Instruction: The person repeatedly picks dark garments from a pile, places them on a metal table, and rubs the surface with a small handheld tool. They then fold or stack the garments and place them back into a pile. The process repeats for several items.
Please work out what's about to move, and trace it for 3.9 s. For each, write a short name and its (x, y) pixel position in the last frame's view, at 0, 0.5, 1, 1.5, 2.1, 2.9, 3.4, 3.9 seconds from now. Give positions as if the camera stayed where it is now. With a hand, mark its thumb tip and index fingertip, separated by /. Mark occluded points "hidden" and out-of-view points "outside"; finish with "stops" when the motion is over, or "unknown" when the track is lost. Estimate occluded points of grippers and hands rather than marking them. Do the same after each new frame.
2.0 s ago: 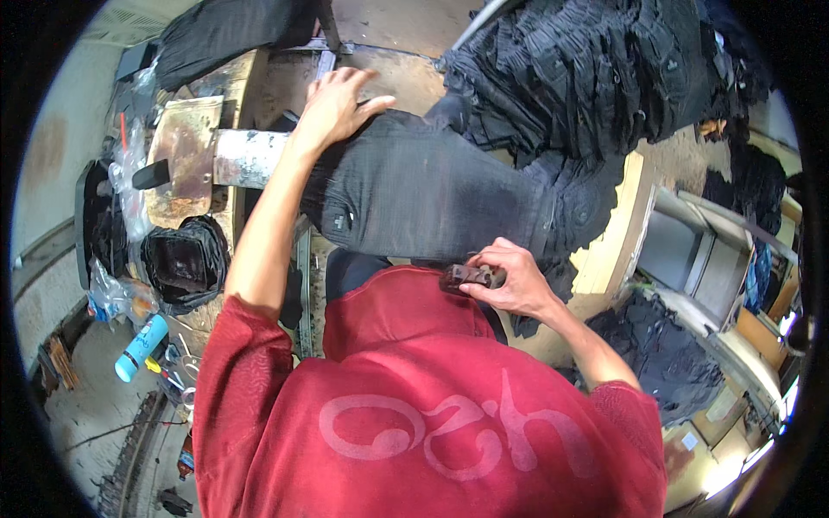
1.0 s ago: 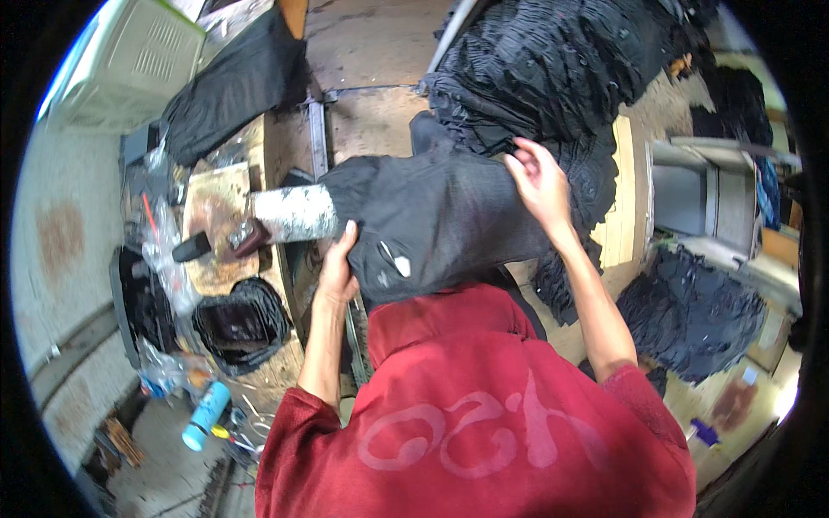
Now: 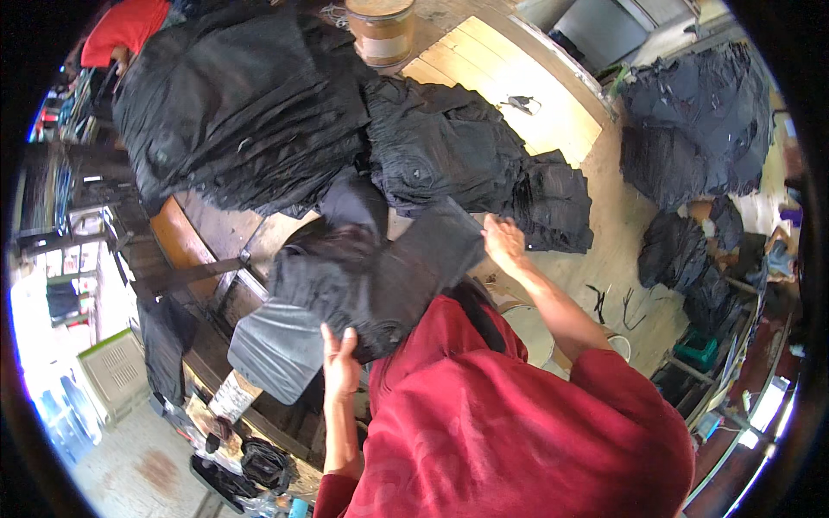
black denim shorts: (373, 278) (416, 292) (414, 265) (564, 211) (557, 214) (493, 257) stops
black denim shorts: hidden hidden (438, 158) (438, 158) (438, 158) (316, 299) (342, 288) (318, 313)
dark navy fabric piece: (434, 149) (445, 146) (531, 119) (696, 232) (698, 162) hidden hidden hidden
left hand: (347, 329)/(334, 314) (390, 318)/(386, 304) (456, 271)/(447, 255) (599, 215)/(596, 198) (532, 209)/(528, 225) (254, 388)/(249, 378) (270, 381)/(256, 376) (296, 415)/(277, 377)
right hand: (483, 229)/(490, 220) (402, 194)/(397, 156) (582, 129)/(582, 124) (724, 245)/(727, 239) (595, 242)/(602, 229) (353, 322)/(336, 293) (396, 250)/(408, 242) (263, 343)/(249, 309)

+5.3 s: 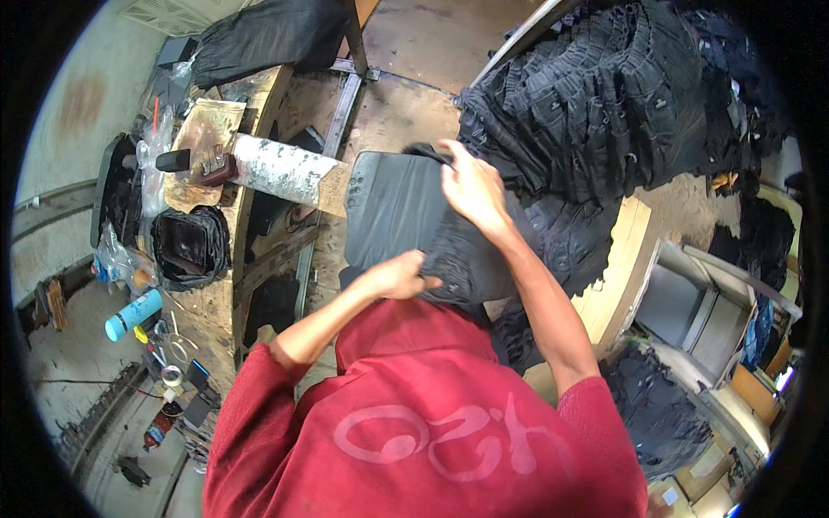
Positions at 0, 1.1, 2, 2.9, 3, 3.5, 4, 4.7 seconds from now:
black denim shorts: (477, 240) (413, 206) (421, 212) (411, 211) (413, 212) (416, 214) stops
left hand: (439, 285)/(437, 273) (334, 246)/(331, 214) (371, 206)/(378, 174) (360, 226)/(372, 200) (362, 229)/(373, 199) stops
right hand: (449, 169)/(446, 145) (503, 285)/(506, 293) (521, 267)/(522, 281) (513, 275)/(514, 285) (517, 270)/(516, 281) (527, 255)/(526, 266) stops

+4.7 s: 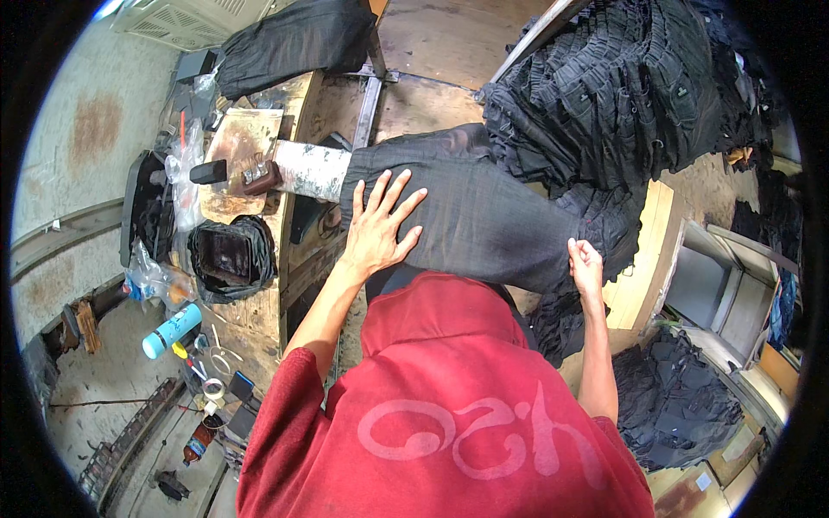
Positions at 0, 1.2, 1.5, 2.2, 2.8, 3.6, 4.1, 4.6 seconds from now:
small reddish-brown rubbing tool: (260, 177) (296, 170) (503, 164) (428, 211) (461, 178) (470, 183) (486, 178) (494, 195)
left hand: (419, 229)/(426, 192) (432, 216)/(428, 182) (461, 150)/(435, 132) (461, 152)/(450, 156) (459, 150)/(449, 152) (458, 147)/(444, 148) stops
right hand: (570, 240)/(570, 253) (297, 181)/(297, 139) (500, 161)/(505, 147) (437, 230)/(435, 207) (460, 193)/(470, 179) (465, 198)/(477, 189) (480, 194)/(493, 185) (489, 209)/(501, 199)

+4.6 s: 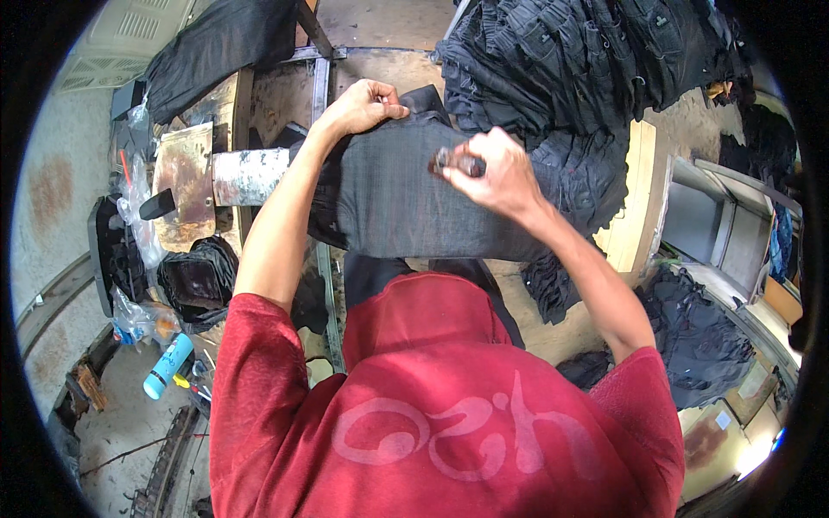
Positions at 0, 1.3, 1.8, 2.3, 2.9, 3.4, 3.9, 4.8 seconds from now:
small reddish-brown rubbing tool: (456, 163) (250, 197) (199, 194) stops
black denim shorts: (427, 192) (413, 176) (397, 205) (426, 191) (470, 186) (596, 278) (643, 359) (569, 273)
left hand: (406, 115)/(391, 119) (351, 211)/(306, 193) (365, 261)/(373, 236) (316, 172)/(320, 158) (370, 137)/(362, 118) (595, 283)/(602, 259) (663, 346)/(663, 330) (459, 280)/(449, 288)
right hand: (452, 180)/(465, 165) (257, 213)/(253, 181) (295, 165)/(304, 161) (532, 233)/(546, 233) (550, 222)/(550, 222) (521, 305)/(521, 301) (468, 342)/(466, 339) (533, 284)/(526, 288)

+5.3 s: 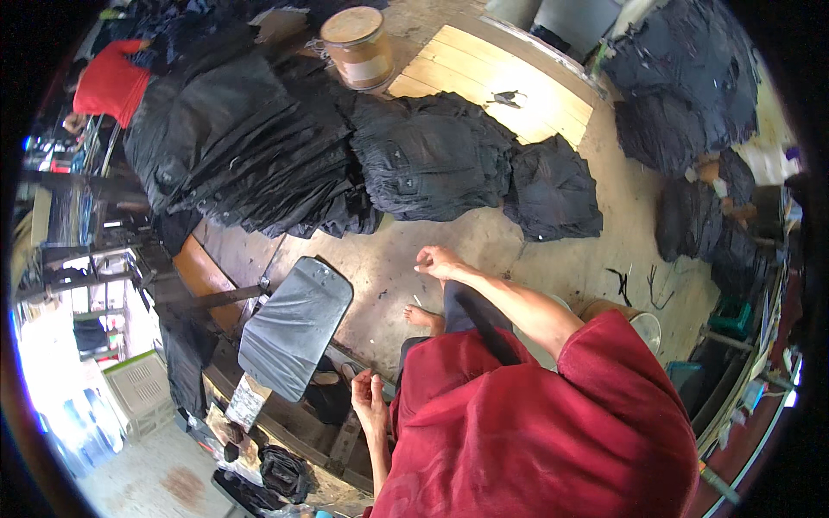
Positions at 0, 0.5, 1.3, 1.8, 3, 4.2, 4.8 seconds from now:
black denim shorts: hidden hidden (428, 153) (406, 181) (418, 165) (504, 186) (411, 229)
dark navy fabric piece: (427, 158) (436, 160) (596, 117) (646, 114) (646, 114) (646, 114) hidden
left hand: (374, 379)/(372, 374) (410, 389)/(408, 388) (397, 199)/(386, 217) (341, 212)/(350, 219) (369, 191)/(337, 189) (542, 213)/(525, 191) (437, 248)/(424, 248)
right hand: (415, 266)/(421, 256) (401, 183)/(401, 158) (603, 71)/(601, 66) (583, 186)/(579, 181) (602, 179)/(600, 177) (519, 178)/(507, 173) (345, 213)/(326, 200)

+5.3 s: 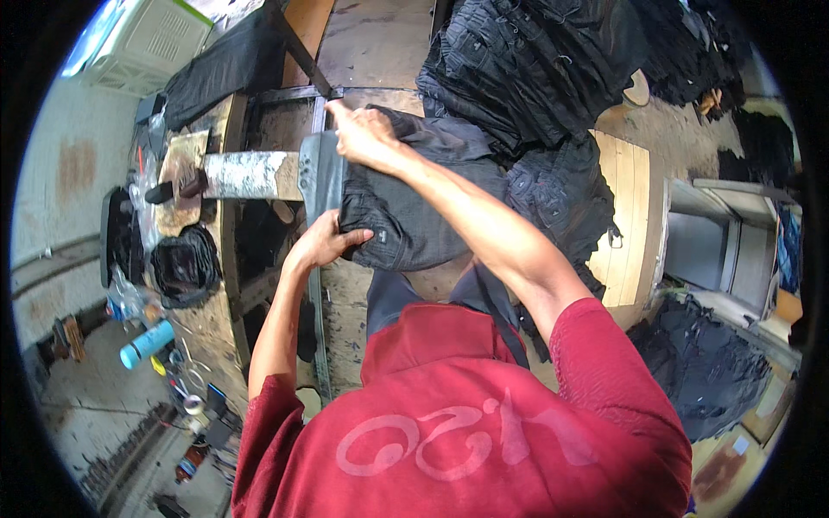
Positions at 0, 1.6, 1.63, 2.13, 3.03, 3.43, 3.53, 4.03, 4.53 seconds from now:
small reddish-brown rubbing tool: (190, 184) (190, 184) (190, 184) (190, 184) (196, 188) (250, 189) (333, 162) (405, 157) (415, 161)
black denim shorts: (421, 192) (369, 182) (366, 182) (363, 183) (345, 159) (354, 167) (351, 173) (357, 190) (344, 174)
left hand: (373, 237)/(362, 235) (311, 220)/(281, 203) (307, 215)/(266, 196) (338, 187)/(329, 151) (348, 190)/(336, 155) (329, 184)/(327, 156) (332, 159)/(326, 133) (353, 130)/(339, 135) (330, 225)/(306, 166)
right hand: (344, 137)/(334, 105) (482, 229)/(494, 245) (481, 229)/(491, 245) (480, 184)/(494, 199) (194, 188)/(192, 160) (250, 197)/(258, 175) (321, 171)/(329, 159) (410, 160)/(414, 150) (417, 163)/(419, 151)

